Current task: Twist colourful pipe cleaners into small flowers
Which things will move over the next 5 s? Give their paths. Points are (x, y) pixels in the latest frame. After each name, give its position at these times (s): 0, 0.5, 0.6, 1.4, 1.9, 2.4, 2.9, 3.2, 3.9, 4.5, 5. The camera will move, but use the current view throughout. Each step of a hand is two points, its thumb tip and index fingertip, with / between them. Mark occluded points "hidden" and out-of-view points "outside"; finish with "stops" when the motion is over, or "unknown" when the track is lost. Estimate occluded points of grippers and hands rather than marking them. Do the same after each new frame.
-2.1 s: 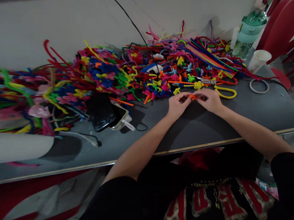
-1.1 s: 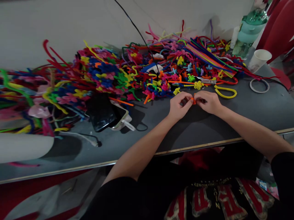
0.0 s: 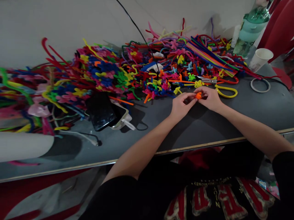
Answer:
orange pipe cleaner flower: (198, 96) (199, 97) (197, 95) (196, 93) (193, 96) (194, 97) (193, 97) (193, 97) (193, 93) (193, 94) (192, 95)
left hand: (198, 98)/(196, 96) (196, 98)/(195, 97) (195, 96)/(193, 97) (194, 95)/(193, 96) (196, 98)/(195, 93) (192, 97)/(195, 95) (193, 95)/(192, 97) (193, 94)/(192, 93) (191, 92)/(191, 94) (191, 93)/(190, 98) (191, 93)/(189, 99)
right hand: (197, 100)/(193, 94) (194, 102)/(191, 91) (193, 102)/(191, 92) (195, 93)/(195, 93) (197, 96)/(193, 96) (197, 96)/(194, 98) (195, 97)/(193, 99) (194, 100)/(192, 97) (197, 95)/(194, 96) (197, 95)/(192, 95) (195, 101)/(191, 97)

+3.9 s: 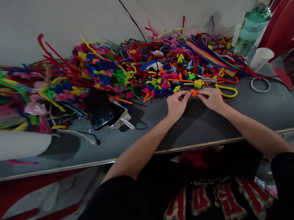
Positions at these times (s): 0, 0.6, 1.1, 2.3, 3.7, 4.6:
orange pipe cleaner flower: (193, 92) (193, 93) (192, 95) (193, 93) (193, 95) (193, 99)

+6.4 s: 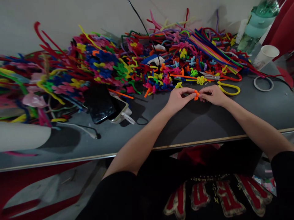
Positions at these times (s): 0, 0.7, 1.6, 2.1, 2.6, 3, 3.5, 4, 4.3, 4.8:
orange pipe cleaner flower: (197, 95) (196, 89) (197, 94) (194, 87) (195, 88) (193, 88) (192, 88) (192, 88) (195, 90) (197, 91)
left hand: (197, 94)/(196, 93) (196, 91)/(194, 90) (198, 94)/(195, 95) (195, 89)/(192, 92) (198, 90)/(194, 89) (194, 87)/(193, 91) (193, 87)/(192, 90) (193, 87)/(193, 91) (195, 87)/(194, 85) (197, 94)/(194, 83)
right hand: (196, 96)/(196, 99) (196, 93)/(196, 93) (197, 92)/(198, 95) (193, 91)/(194, 93) (198, 87)/(196, 90) (196, 89)/(195, 91) (194, 90)/(195, 93) (194, 91)/(194, 94) (200, 84)/(197, 81) (197, 94)/(198, 95)

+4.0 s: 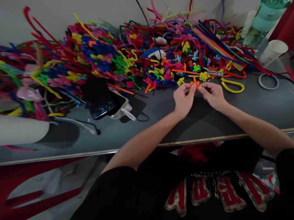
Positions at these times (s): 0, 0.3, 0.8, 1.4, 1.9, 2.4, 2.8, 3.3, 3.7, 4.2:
orange pipe cleaner flower: (195, 84) (197, 86) (200, 88) (200, 87) (201, 88) (206, 95) (174, 69) (170, 62) (165, 61) (165, 61)
left hand: (196, 83)/(195, 87) (198, 83)/(197, 81) (200, 90)/(197, 79) (201, 93)/(198, 84) (202, 91)/(199, 87) (206, 97)/(203, 96) (176, 71)/(177, 73) (176, 74)/(168, 60) (188, 82)/(190, 74) (181, 85)/(188, 85)
right hand: (197, 87)/(197, 90) (204, 81)/(200, 77) (200, 91)/(201, 92) (200, 90)/(201, 93) (199, 90)/(201, 91) (199, 101)/(211, 98) (197, 97)/(205, 100) (197, 96)/(204, 100) (203, 88)/(209, 92) (205, 87)/(210, 92)

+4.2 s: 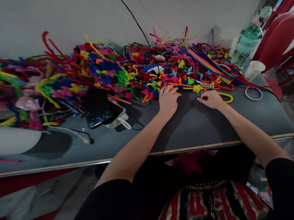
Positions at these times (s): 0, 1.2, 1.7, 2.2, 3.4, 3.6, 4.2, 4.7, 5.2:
dark purple pipe cleaner: hidden (214, 63) hidden hidden (213, 88) (215, 95) (218, 98) (223, 102) (222, 102)
left hand: (176, 96)/(182, 96) (184, 98)/(187, 98) (185, 98)/(189, 97) (183, 97)/(189, 95) (193, 99)/(193, 95) (191, 96)/(191, 98) (191, 97)/(192, 96) (193, 106)/(197, 106) (193, 107)/(198, 107)
right hand: (198, 98)/(203, 102) (209, 65)/(215, 66) unknown

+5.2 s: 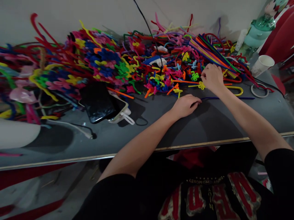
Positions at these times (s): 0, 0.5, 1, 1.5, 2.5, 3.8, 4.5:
black pipe cleaner flower: (204, 75) (199, 90) (203, 98) (197, 92) (186, 89) (181, 84) (180, 82)
black pipe cleaner flower: hidden hidden hidden (192, 72) (195, 90) (187, 83) (186, 81)
left hand: (197, 103)/(202, 103) (200, 96)/(201, 95) (201, 99)/(201, 103) (195, 93)/(196, 94) (192, 91)/(191, 93) (185, 88)/(187, 90) (188, 87)/(188, 88)
right hand: (199, 75)/(201, 76) (202, 93)/(200, 90) (194, 75)/(192, 75) (188, 71)/(192, 73) (193, 94)/(192, 96) (174, 78)/(176, 83) (192, 94)/(191, 93)

